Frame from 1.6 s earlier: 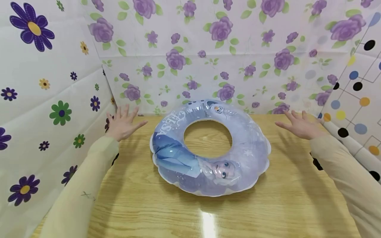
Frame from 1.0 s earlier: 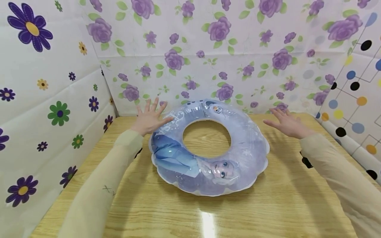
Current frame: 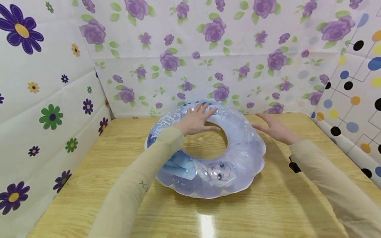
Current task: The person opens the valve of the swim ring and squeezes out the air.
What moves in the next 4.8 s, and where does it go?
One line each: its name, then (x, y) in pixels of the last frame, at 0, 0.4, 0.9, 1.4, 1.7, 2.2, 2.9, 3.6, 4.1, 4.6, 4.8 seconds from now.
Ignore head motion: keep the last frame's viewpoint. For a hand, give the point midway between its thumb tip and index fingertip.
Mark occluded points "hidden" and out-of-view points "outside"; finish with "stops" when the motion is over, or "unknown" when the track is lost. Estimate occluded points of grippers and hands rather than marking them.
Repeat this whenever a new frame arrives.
right hand: (251, 119) (249, 122) (247, 124) (244, 126) (245, 126) (245, 127) (246, 125) stops

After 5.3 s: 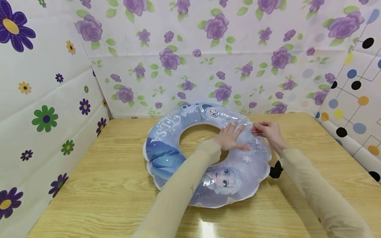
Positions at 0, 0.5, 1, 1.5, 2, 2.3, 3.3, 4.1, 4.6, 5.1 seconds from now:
right hand: (250, 124) (257, 120) (259, 120) (259, 115) (251, 113) (234, 126) (196, 184) (194, 188) (195, 188) unknown

